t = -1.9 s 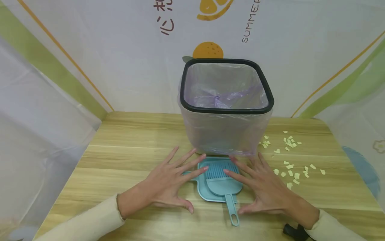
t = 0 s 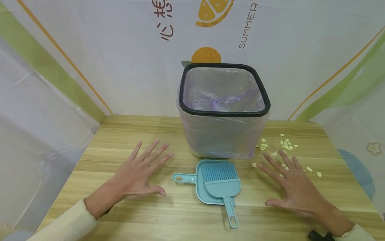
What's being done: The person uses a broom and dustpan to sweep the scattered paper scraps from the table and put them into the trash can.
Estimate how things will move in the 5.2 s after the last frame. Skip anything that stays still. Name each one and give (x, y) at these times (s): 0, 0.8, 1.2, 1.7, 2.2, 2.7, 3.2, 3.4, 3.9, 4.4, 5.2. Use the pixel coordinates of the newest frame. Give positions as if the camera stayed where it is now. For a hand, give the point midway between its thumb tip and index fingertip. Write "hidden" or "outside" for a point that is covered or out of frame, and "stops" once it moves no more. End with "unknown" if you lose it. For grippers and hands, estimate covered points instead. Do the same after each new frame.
small light blue hand broom: (224, 188) (224, 188) (223, 189) (224, 189) (224, 187) (225, 183) (252, 180) (269, 176) (288, 153) (288, 139) (278, 136)
left hand: (166, 173) (184, 171) (189, 176) (192, 179) (192, 181) stops
right hand: (258, 183) (230, 193) (222, 199) (218, 201) (221, 201) (225, 193) (255, 189) (267, 184) (287, 150) (288, 134) (275, 131)

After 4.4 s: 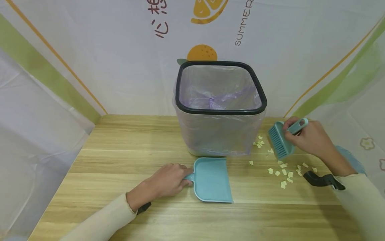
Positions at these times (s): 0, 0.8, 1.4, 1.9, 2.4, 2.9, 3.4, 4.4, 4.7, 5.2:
small light blue hand broom: (285, 137) (274, 133) (269, 141) (266, 148) (256, 159) (255, 163) (277, 164) (272, 168) (265, 168) (268, 167)
bunch of yellow paper scraps: (259, 143) (259, 143) (258, 150) (254, 159) (250, 170) (248, 174) stops
right hand: (285, 131) (271, 129) (263, 138) (259, 149) (256, 161) (255, 166) (273, 160) (267, 164) (260, 164) (264, 163)

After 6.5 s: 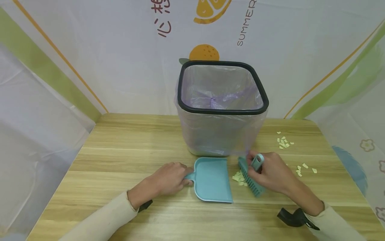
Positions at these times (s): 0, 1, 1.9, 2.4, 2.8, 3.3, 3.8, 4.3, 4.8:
small light blue hand broom: (253, 173) (232, 173) (244, 176) (232, 174) (226, 172) (225, 173) (236, 175) (249, 176) (265, 174)
bunch of yellow paper scraps: (239, 179) (220, 181) (219, 181) (219, 181) (214, 180) stops
right hand: (248, 168) (231, 170) (242, 171) (231, 167) (223, 165) (222, 166) (234, 170) (248, 170) (265, 166)

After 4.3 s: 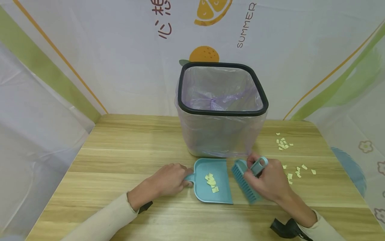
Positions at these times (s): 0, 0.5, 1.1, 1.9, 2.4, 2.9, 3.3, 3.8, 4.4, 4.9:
small light blue hand broom: (248, 177) (264, 175) (290, 171) (300, 170) (298, 171) (292, 172) (282, 170) (280, 169) (280, 170) (270, 170)
right hand: (248, 171) (264, 167) (291, 164) (303, 161) (301, 163) (292, 164) (282, 162) (280, 161) (280, 162) (269, 161)

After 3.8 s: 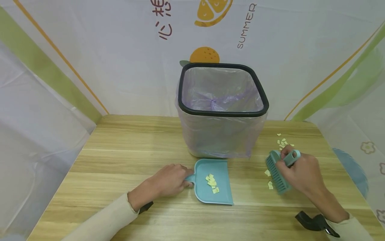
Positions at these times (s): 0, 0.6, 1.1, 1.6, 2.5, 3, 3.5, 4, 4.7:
small light blue hand broom: (280, 169) (280, 171) (271, 171) (263, 171) (247, 172) (253, 173) (244, 173) (239, 173) (237, 173)
right hand: (281, 162) (280, 163) (269, 162) (261, 161) (244, 163) (251, 166) (243, 165) (237, 165) (235, 165)

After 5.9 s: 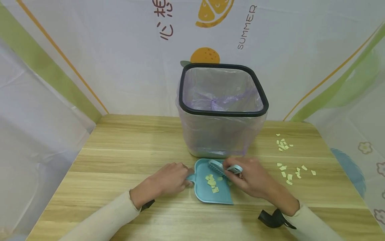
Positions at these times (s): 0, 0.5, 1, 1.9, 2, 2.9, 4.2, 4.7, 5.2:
small light blue hand broom: (223, 169) (234, 164) (224, 167) (241, 176) (238, 177) (242, 178) (223, 171) (227, 159) (218, 165)
right hand: (223, 171) (232, 166) (221, 170) (235, 170) (234, 170) (237, 172) (221, 168) (226, 165) (221, 169)

